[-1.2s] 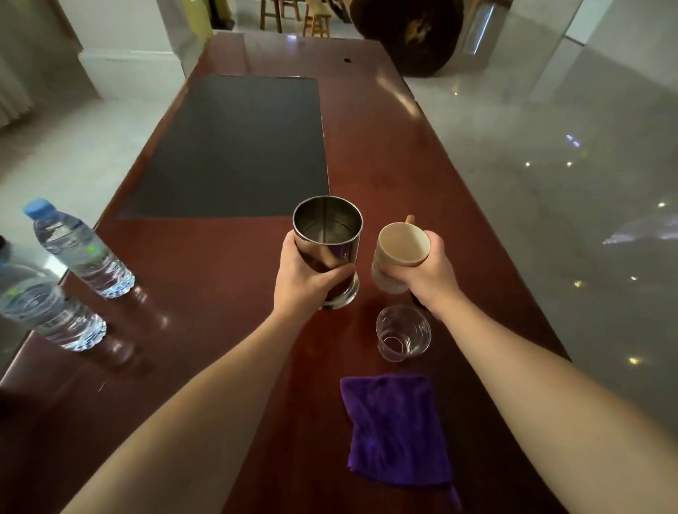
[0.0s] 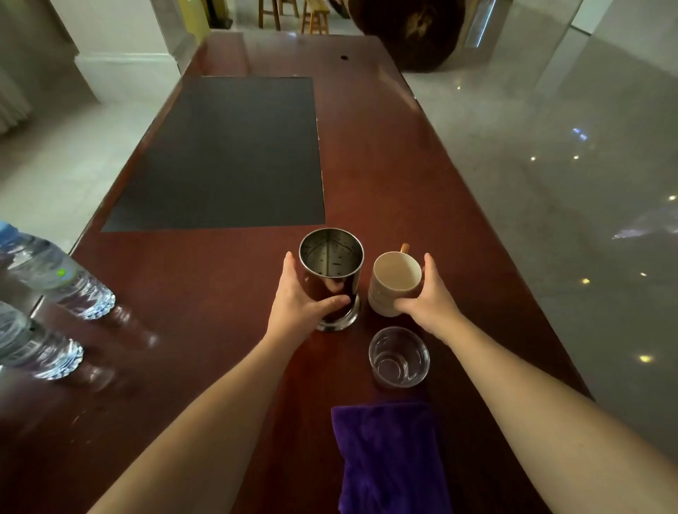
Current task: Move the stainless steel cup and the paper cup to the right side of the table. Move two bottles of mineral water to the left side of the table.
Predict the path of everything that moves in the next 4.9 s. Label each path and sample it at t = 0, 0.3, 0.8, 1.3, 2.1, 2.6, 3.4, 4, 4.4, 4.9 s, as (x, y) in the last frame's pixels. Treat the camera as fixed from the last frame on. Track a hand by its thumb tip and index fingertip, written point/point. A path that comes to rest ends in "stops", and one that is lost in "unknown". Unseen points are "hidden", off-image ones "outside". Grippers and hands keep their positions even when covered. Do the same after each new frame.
water bottle with blue cap: (32, 346) (32, 346) (32, 346) (32, 346) (32, 346) (32, 346) (25, 325) (125, 291) (170, 280) (178, 282)
water bottle with blue cap: (57, 276) (57, 276) (57, 276) (57, 276) (57, 276) (57, 276) (79, 269) (206, 269) (238, 274) (239, 273)
left hand: (352, 300)/(301, 252) (326, 262)/(276, 233) (296, 260)/(257, 224) (145, 319)/(101, 283) outside (9, 316)/outside (33, 303)/outside (140, 273)/(98, 257) (188, 266)/(155, 252) (202, 269)/(167, 250)
right hand: (387, 302)/(426, 254) (407, 272)/(426, 238) (379, 248)/(398, 204) (259, 276)/(277, 227) (32, 312)/(65, 263) outside/(76, 232) (36, 273)/(71, 245) (177, 264)/(210, 243) (213, 267)/(248, 247) (211, 269)/(254, 245)

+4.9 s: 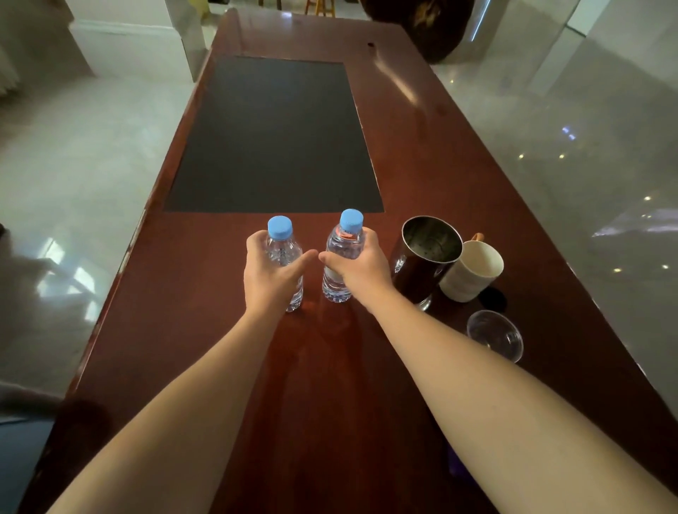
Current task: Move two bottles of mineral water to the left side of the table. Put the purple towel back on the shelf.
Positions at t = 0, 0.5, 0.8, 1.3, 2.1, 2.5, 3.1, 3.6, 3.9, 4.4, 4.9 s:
purple towel: (456, 462) (456, 462) (456, 462) (456, 462) (482, 432) (474, 427) (527, 441) (458, 442) (247, 479) outside outside
left hand: (317, 251)/(273, 233) (315, 238)/(263, 211) (389, 288)/(351, 254) (533, 368)/(474, 320) (471, 421)/(427, 416) (471, 422)/(448, 419) (502, 451)/(492, 426) (424, 478)/(427, 445) outside/(193, 495) unknown
right hand: (318, 252)/(350, 229) (360, 252)/(393, 219) (437, 281)/(443, 245) (570, 356)/(557, 319) (518, 419)/(524, 408) (497, 425)/(505, 421) (574, 451)/(555, 431) (508, 434)/(481, 409) (300, 455)/(276, 445) outside outside

